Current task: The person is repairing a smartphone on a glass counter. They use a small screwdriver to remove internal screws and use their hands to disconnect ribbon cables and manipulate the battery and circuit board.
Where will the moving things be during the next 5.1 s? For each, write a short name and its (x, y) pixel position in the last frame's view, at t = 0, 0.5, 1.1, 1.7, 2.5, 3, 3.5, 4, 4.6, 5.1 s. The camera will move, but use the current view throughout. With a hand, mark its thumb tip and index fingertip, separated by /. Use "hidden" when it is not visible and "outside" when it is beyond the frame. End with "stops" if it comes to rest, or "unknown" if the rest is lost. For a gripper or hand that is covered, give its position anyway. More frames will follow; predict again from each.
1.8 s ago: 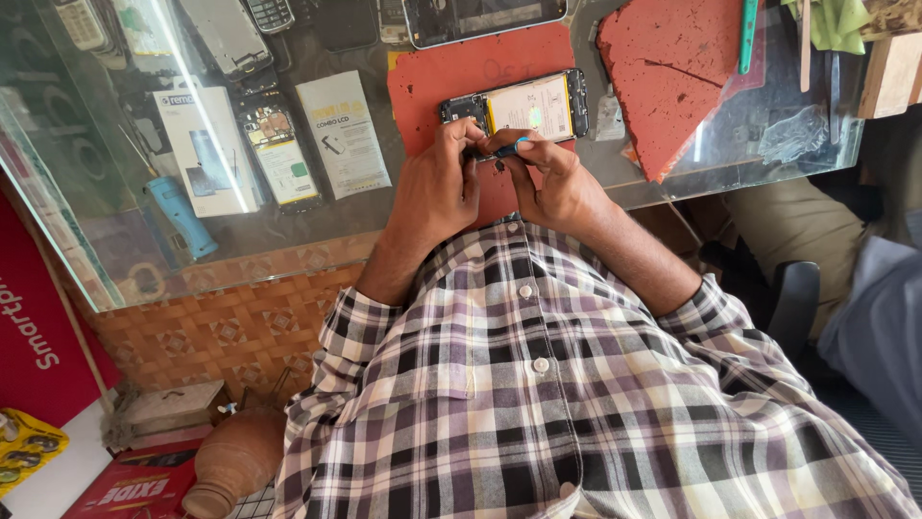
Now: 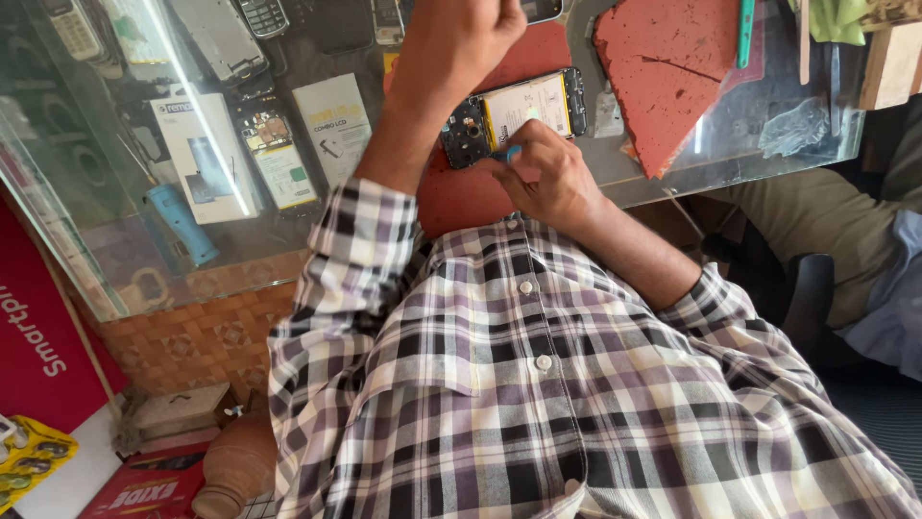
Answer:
small blue screwdriver: (513, 153) (507, 147) (530, 149) (505, 124) (501, 119) (514, 117) (518, 114) (555, 109) (565, 99) (554, 137)
right hand: (484, 162)/(510, 155) (496, 159)/(515, 153) (507, 156)/(564, 147) (510, 130)/(528, 119) (502, 126)/(519, 110) (511, 128)/(536, 109) (512, 128)/(544, 106) (542, 121)/(583, 103) (545, 116)/(617, 70) (532, 151)/(606, 119)

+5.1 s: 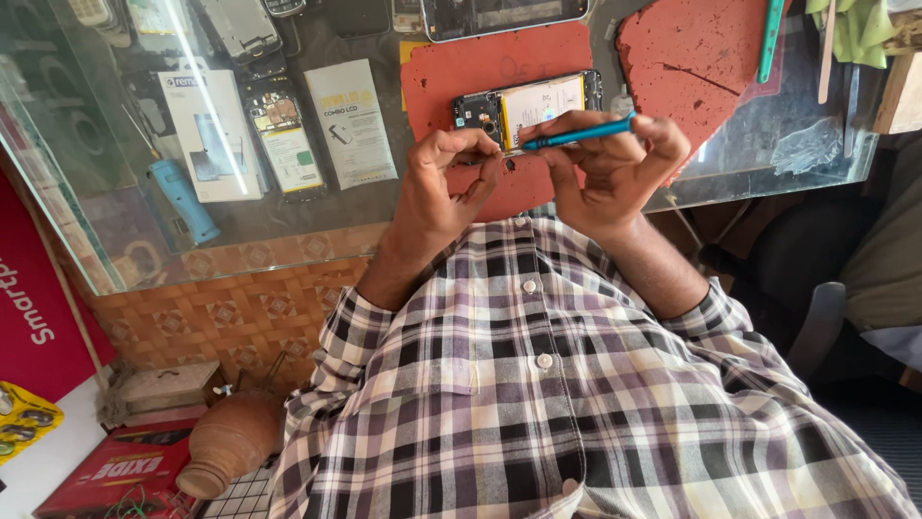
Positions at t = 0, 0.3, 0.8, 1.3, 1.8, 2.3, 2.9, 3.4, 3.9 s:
small blue screwdriver: (573, 136) (562, 148) (520, 150) (520, 128) (516, 124) (524, 128) (502, 117) (547, 108) (652, 156)
left hand: (495, 162)/(460, 136) (499, 165)/(463, 143) (496, 150)/(477, 133) (484, 139)/(478, 104) (475, 126)/(471, 91) unknown
right hand: (550, 149)/(629, 119) (541, 158)/(609, 144) (513, 155)/(538, 146) (521, 138)/(530, 119) (503, 141)/(528, 129) (496, 139)/(534, 120) (503, 149)/(500, 137) (523, 131)/(551, 117) (614, 158)/(700, 169)

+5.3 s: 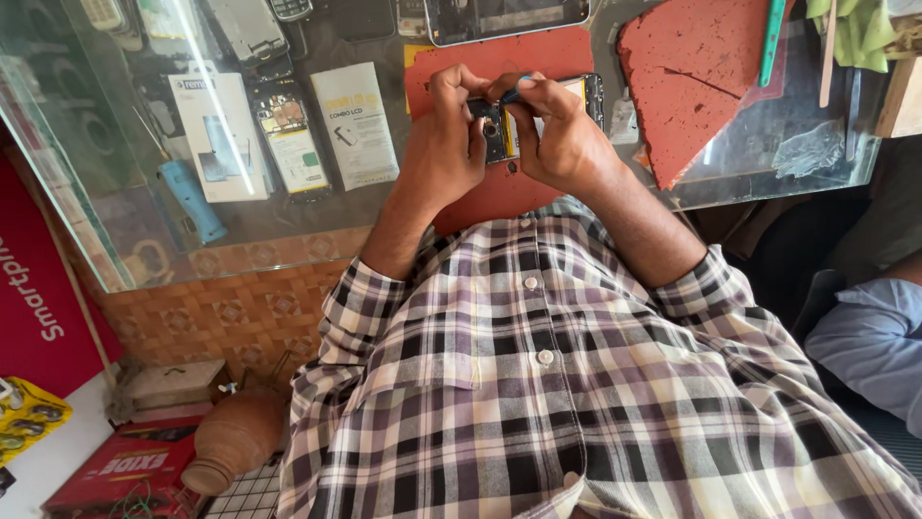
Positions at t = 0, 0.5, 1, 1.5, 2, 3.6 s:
small blue screwdriver: (510, 95) (512, 99) (508, 105) (502, 108) (514, 102) (483, 118)
left hand: (479, 122)/(466, 78) (478, 122)/(471, 80) (478, 8)/(473, 0) unknown
right hand: (515, 107)/(526, 80) (517, 112)/(530, 86) (497, 121)/(525, 104) (493, 125)/(520, 106) (496, 117)/(523, 100) (490, 125)/(495, 110)

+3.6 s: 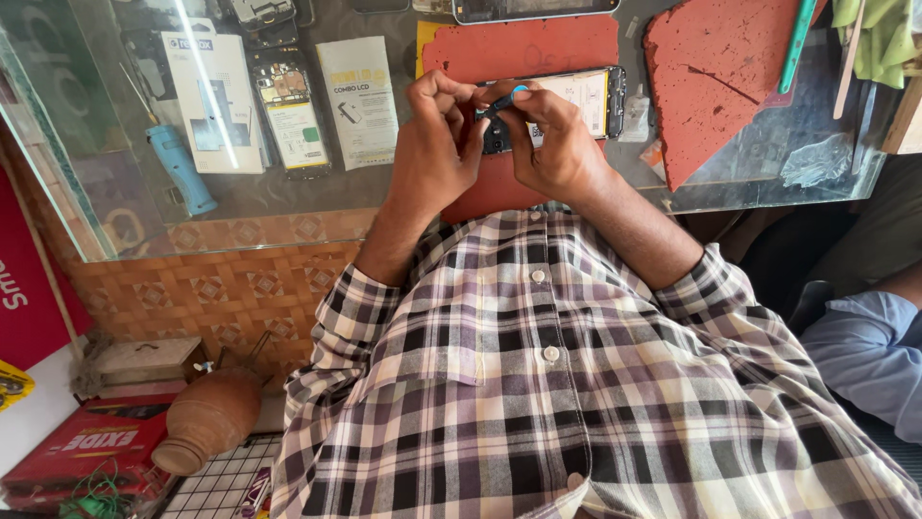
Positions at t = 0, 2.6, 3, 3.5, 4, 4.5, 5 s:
small blue screwdriver: (501, 102) (596, 92) (550, 124) (547, 130) (536, 121) (506, 95) (499, 91)
right hand: (506, 111)/(518, 94) (568, 101)/(641, 88) (521, 132)/(593, 114) (518, 137)/(587, 121) (519, 134)/(578, 106) (510, 104)/(523, 87) (509, 100)/(517, 75)

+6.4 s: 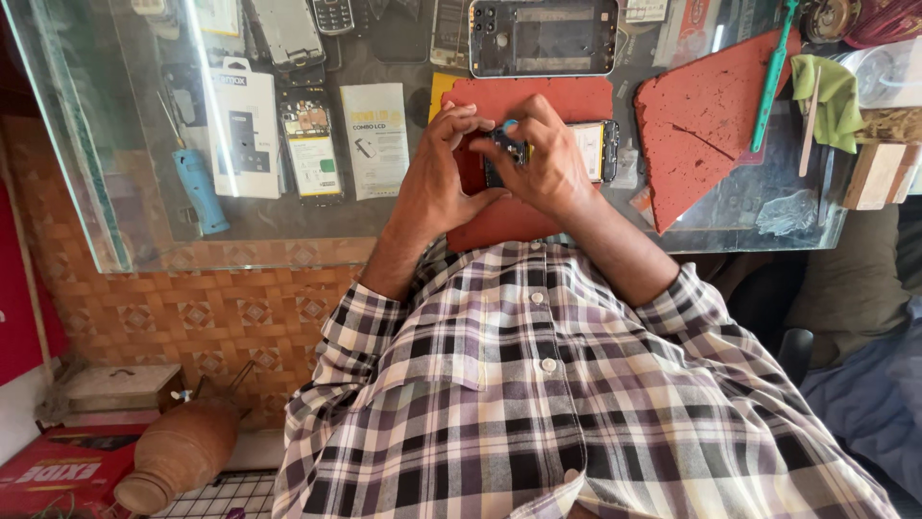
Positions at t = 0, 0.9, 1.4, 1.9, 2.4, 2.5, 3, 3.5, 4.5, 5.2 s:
small blue screwdriver: (507, 130) (676, 102) (764, 136) (827, 123) (675, 152) (669, 154) (662, 164) (645, 159) (605, 142) (553, 70)
left hand: (507, 194)/(471, 117) (529, 75)/(530, 62) (594, 35)/(594, 31) (584, 100)/(580, 67) (590, 168)/(579, 131) (590, 170)/(579, 132) (587, 167)/(571, 132) (582, 165)/(568, 135) (545, 154)/(516, 125) (556, 135)/(551, 128)
right hand: (487, 139)/(513, 123) (636, 107)/(718, 97) (733, 138)/(814, 136) (783, 129)/(885, 113) (640, 160)/(729, 148) (635, 162)/(720, 150) (629, 170)/(713, 160) (614, 169)/(688, 155) (575, 153)/(647, 132) outside/(915, 221)

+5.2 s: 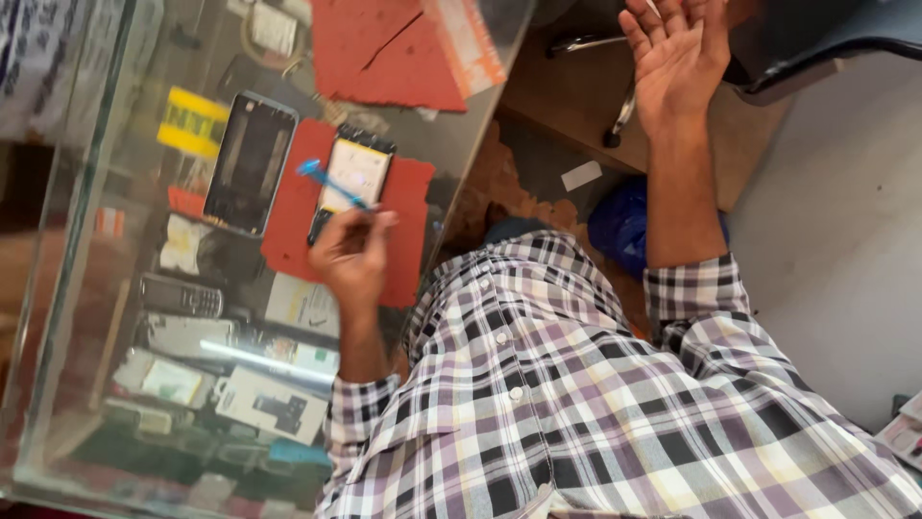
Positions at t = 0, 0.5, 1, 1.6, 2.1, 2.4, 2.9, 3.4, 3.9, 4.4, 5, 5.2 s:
small blue screwdriver: (333, 186) (262, 116) (247, 141) (395, 108) (622, 155) (595, 149) (494, 154) (453, 158) (446, 185) (443, 200) stops
left hand: (383, 213)/(374, 213) (304, 163)/(292, 161) (302, 173)/(290, 169) (420, 161)/(411, 154) (564, 182)/(564, 168) (552, 168)/(536, 139) (471, 156)/(445, 139) (428, 194)/(410, 158) (431, 226)/(410, 194) (432, 239)/(408, 210) stops

